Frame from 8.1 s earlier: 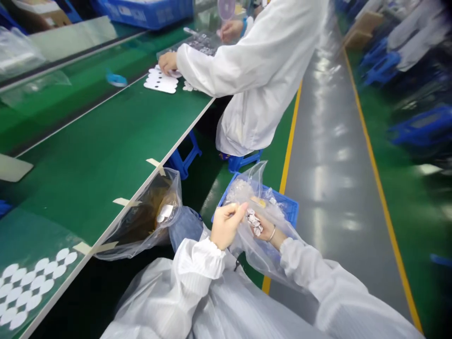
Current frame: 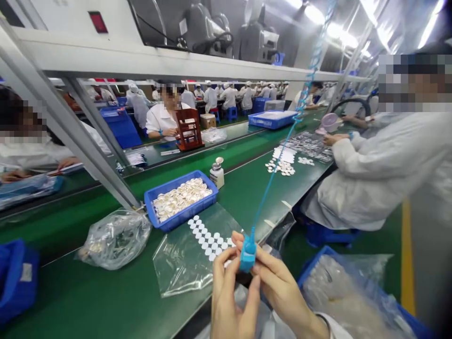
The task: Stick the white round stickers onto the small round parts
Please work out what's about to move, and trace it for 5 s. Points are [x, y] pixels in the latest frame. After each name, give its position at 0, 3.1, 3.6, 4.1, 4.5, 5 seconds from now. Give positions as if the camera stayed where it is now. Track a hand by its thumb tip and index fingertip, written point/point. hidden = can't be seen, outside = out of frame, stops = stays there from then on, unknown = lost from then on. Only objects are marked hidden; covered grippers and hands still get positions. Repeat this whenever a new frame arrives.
small round white part: hidden hidden hidden hidden [184, 218] [185, 236]
right hand: [250, 261]/[240, 239] [273, 253]/[280, 263] [227, 214]/[236, 222] [230, 205]/[235, 213] [191, 216]/[188, 213] [186, 232]/[187, 232]

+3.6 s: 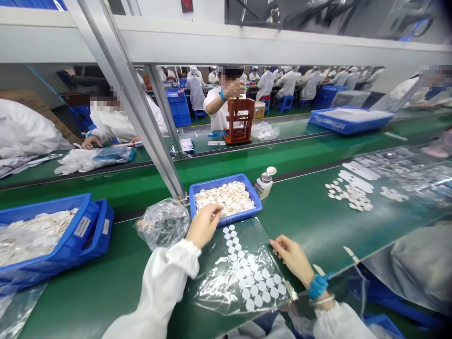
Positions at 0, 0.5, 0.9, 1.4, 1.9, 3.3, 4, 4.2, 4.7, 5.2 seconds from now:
small round white part: hidden hidden [230, 240] [228, 263] [230, 271] [243, 280] [232, 266] [223, 261] [223, 265] [224, 267]
left hand: [222, 216]/[225, 215] [230, 203]/[228, 206] [234, 237]/[235, 242] [232, 265]/[232, 259] [231, 274]/[236, 265] [249, 288]/[248, 274] [233, 263]/[233, 257] [221, 254]/[224, 253] [221, 262]/[223, 261] [222, 263]/[223, 261]
right hand: [271, 240]/[278, 250] [278, 232]/[279, 240] [238, 242]/[234, 235] [231, 261]/[231, 260] [239, 273]/[233, 275] [248, 275]/[250, 283] [304, 272]/[309, 276] [355, 283]/[362, 293] [297, 281]/[296, 277] [281, 278]/[281, 276]

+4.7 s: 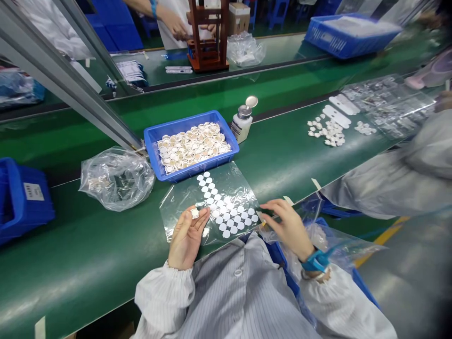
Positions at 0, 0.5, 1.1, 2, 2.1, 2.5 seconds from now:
small round white part: [194, 213] [195, 214] [196, 216] [202, 210] [207, 205] [185, 202]
white round sticker: [255, 218] [255, 218] [255, 218] [253, 220] [238, 223] [191, 233]
left hand: [190, 210]/[194, 208] [192, 211]/[195, 209] [193, 213]/[195, 210] [198, 206]/[203, 204] [201, 202]/[206, 201] [170, 198]/[181, 193]
right hand: [266, 213]/[265, 209] [252, 212]/[252, 210] [252, 205]/[249, 203] [253, 215]/[247, 214] [241, 224]/[234, 225] [206, 233]/[199, 224]

